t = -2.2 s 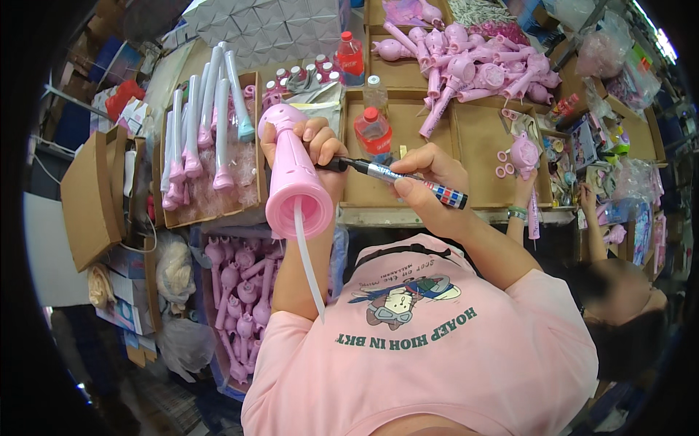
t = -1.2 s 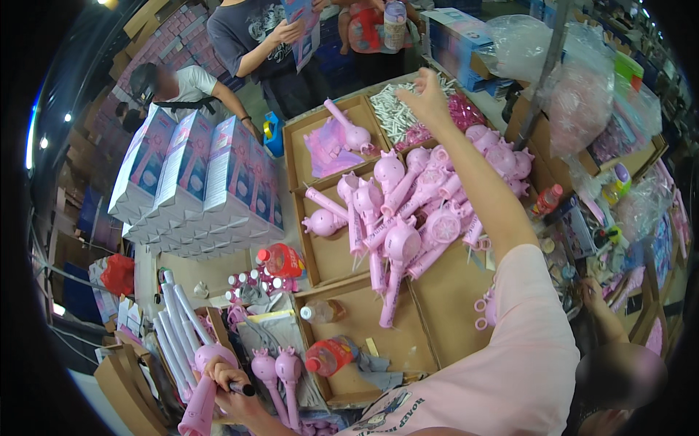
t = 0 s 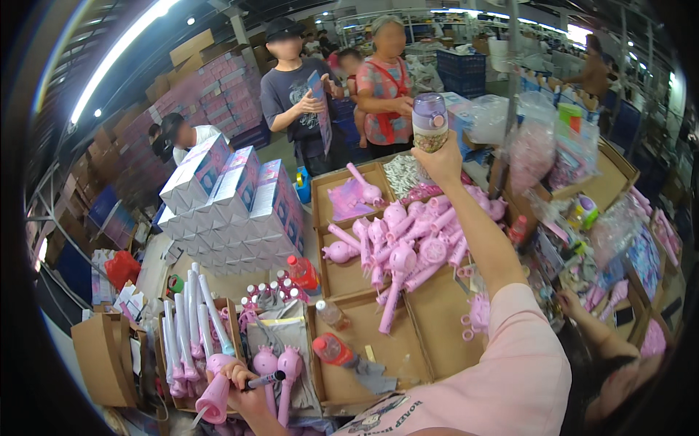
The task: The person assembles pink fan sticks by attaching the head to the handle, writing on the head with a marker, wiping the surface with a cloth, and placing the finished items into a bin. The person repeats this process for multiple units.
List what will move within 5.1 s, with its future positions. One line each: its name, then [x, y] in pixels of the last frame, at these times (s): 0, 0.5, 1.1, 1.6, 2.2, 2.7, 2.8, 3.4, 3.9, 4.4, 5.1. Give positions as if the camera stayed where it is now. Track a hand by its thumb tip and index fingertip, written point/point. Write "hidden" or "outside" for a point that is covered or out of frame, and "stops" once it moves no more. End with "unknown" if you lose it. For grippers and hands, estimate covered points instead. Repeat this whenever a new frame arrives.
pink Snow Princess wand: [217, 389] [224, 419] hidden hidden hidden hidden hidden hidden hidden hidden outside
black-capped marker: [263, 380] [263, 423] [271, 416] hidden hidden hidden hidden hidden hidden hidden outside
cartoon water bottle with purple lid: [429, 123] [519, 428] hidden hidden hidden hidden hidden hidden hidden hidden hidden
left hand: [206, 370]/[220, 374] [228, 407]/[232, 410] [243, 412]/[245, 417] outside outside outside outside unknown
right hand: [417, 150]/[440, 133] [471, 412]/[520, 370] unknown

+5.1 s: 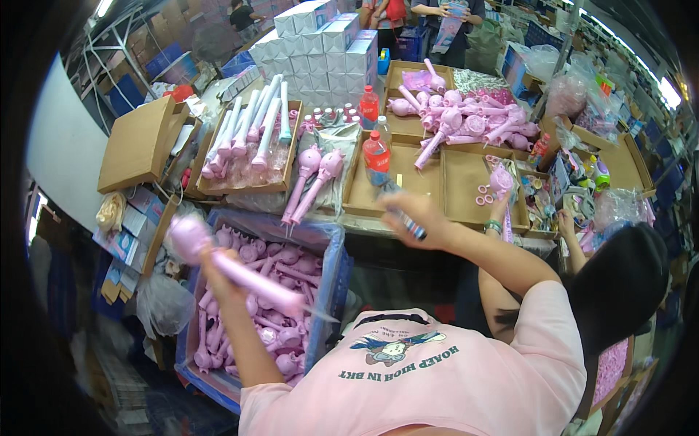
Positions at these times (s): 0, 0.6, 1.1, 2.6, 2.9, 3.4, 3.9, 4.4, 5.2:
pink Snow Princess wand: [235, 269] [380, 177] [380, 159] [337, 144] [319, 151] [331, 146] [325, 154] [326, 167] [323, 175]
black-capped marker: [404, 219] [449, 124] [445, 115] [424, 116] [380, 135] [374, 124] [366, 132] [370, 137] [386, 143]
left hand: [204, 243]/[222, 253] [400, 176]/[390, 174] [399, 160]/[387, 152] [335, 121]/[352, 129] [308, 115]/[333, 114] [301, 111]/[331, 109] [300, 121]/[328, 122] [302, 134]/[329, 136] [306, 142]/[325, 157]
right hand: [388, 224]/[387, 211] [429, 123]/[433, 119] [424, 118]/[430, 114] [409, 125]/[414, 117] [374, 160]/[372, 154] [373, 154]/[377, 155] [371, 167]/[373, 170] [378, 182]/[379, 173] [376, 204]/[377, 197]

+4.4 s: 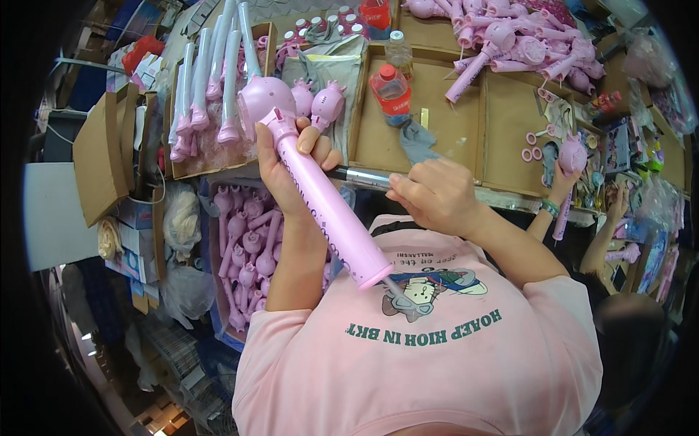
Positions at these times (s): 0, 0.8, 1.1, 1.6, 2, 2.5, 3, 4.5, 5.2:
pink Snow Princess wand: [308, 180] [303, 214] [311, 170] [311, 163] [347, 164] [382, 151] [364, 156] [288, 130] [277, 144]
black-capped marker: [377, 180] [391, 213] [400, 168] [476, 133] stops
gray wiping cloth: [417, 142] [417, 142] [417, 142] [415, 136] [373, 136] [427, 140] [401, 86] [433, 143] [436, 150]
left hand: [256, 126]/[301, 123] [263, 152]/[300, 177] [281, 119]/[311, 136] [299, 135]/[322, 146] [365, 150]/[362, 141] [409, 169]/[399, 145] [335, 131]/[387, 135] [222, 116]/[252, 105] [195, 132]/[235, 109]
right hand: [395, 194]/[397, 185] [392, 232]/[394, 228] [412, 179]/[415, 176] [409, 156]/[418, 149] [385, 122]/[384, 112] [435, 95]/[422, 90] [389, 123]/[381, 94] [423, 141]/[425, 125] [382, 184]/[381, 182]

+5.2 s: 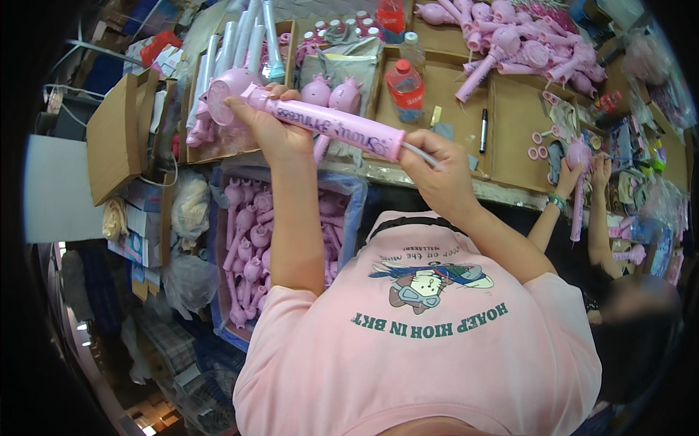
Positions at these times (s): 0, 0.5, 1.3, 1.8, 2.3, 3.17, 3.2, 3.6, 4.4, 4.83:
pink Snow Princess wand: [303, 116] [286, 113] [271, 117] [305, 152] [299, 187] [288, 148] [287, 149] [269, 178] [290, 131] [298, 106]
small pink plastic ring: hidden hidden hidden hidden hidden [518, 138] [517, 134] [473, 104] [366, 54] [366, 54]
left hand: [223, 102]/[263, 87] [202, 121]/[253, 80] [193, 108]/[238, 84] [285, 128]/[294, 137] [262, 170]/[273, 185] [237, 123]/[249, 141] [236, 126]/[250, 142] [214, 175]/[235, 177] [242, 107]/[261, 114] [256, 74]/[275, 83]
right hand: [400, 155]/[398, 154] [413, 167]/[415, 169] [399, 181]/[406, 192] [407, 124]/[388, 144] [375, 161]/[378, 170] [528, 118]/[519, 113] [525, 114]/[516, 110] [440, 42]/[436, 38] [472, 55]/[468, 58] [470, 36]/[460, 39]

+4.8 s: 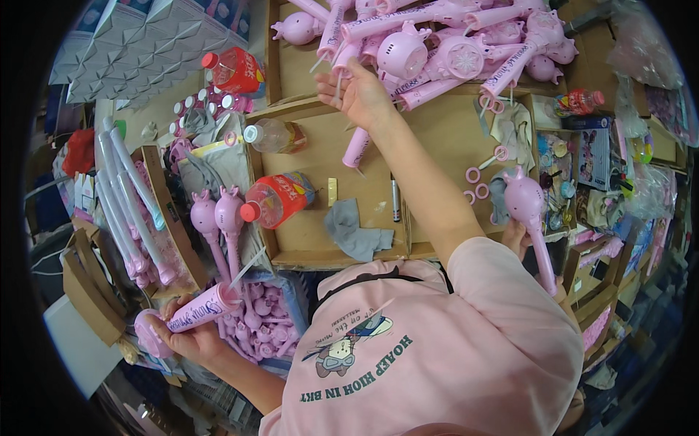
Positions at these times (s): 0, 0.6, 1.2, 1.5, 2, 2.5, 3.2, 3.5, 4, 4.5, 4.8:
pink Snow Princess wand: [188, 316] [182, 308] [186, 308] [190, 308] [187, 299] [182, 289] [199, 246] [221, 229] [195, 253] [171, 279] [198, 355]
pink Snow Princess wand: [386, 87] [370, 99] [358, 88] [365, 68] [376, 65] stops
pink Snow Princess wand: [439, 87] [439, 87] [439, 87] [439, 87] [447, 84] [433, 115] stops
pink Snow Princess wand: hidden hidden hidden hidden hidden hidden hidden [477, 40] [479, 31] [487, 37] [232, 180]
left hand: [146, 315]/[162, 317] [143, 305]/[157, 306] [146, 302]/[160, 306] [149, 300]/[165, 304] [145, 289]/[162, 295] [140, 277]/[156, 282] [150, 235]/[166, 227] [162, 217]/[180, 205] [153, 226]/[172, 204] [139, 280]/[150, 245] [153, 332]/[171, 338]
right hand: [351, 58]/[335, 71] [352, 123]/[360, 117] [321, 134]/[320, 135] [343, 99]/[344, 105] [415, 88]/[408, 94] [454, 92]/[457, 88] [392, 55]/[393, 53] [418, 55]/[423, 53] [485, 33]/[491, 31] [464, 201]/[479, 197] [321, 358]/[325, 356]

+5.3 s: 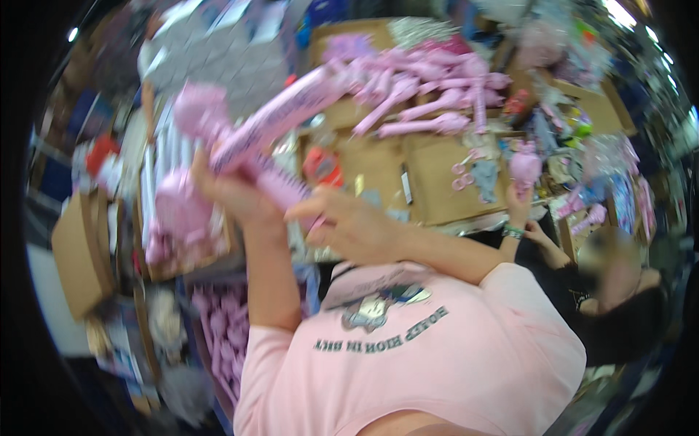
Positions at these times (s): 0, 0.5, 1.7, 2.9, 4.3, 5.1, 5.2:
pink Snow Princess wand: [246, 142] [228, 186] [237, 179] [243, 153] [263, 173] [269, 177] [270, 175]
pink Snow Princess wand: [424, 126] [424, 126] [424, 126] [424, 126] [424, 126] [425, 116] [415, 100]
pink Snow Princess wand: [253, 163] [251, 183] [258, 181] [268, 168] [353, 109] [365, 112] [365, 112]
left hand: [199, 151]/[226, 140] [201, 173]/[218, 174] [220, 160]/[231, 158] [218, 141]/[229, 139] [233, 155]/[245, 163] [243, 154]/[254, 165] [245, 150]/[256, 162]
right hand: [314, 240]/[294, 213] [307, 261]/[300, 205] [330, 222]/[325, 187] [345, 222]/[344, 170] [365, 110]/[362, 123] [415, 113]/[416, 117] [404, 101]/[407, 101]

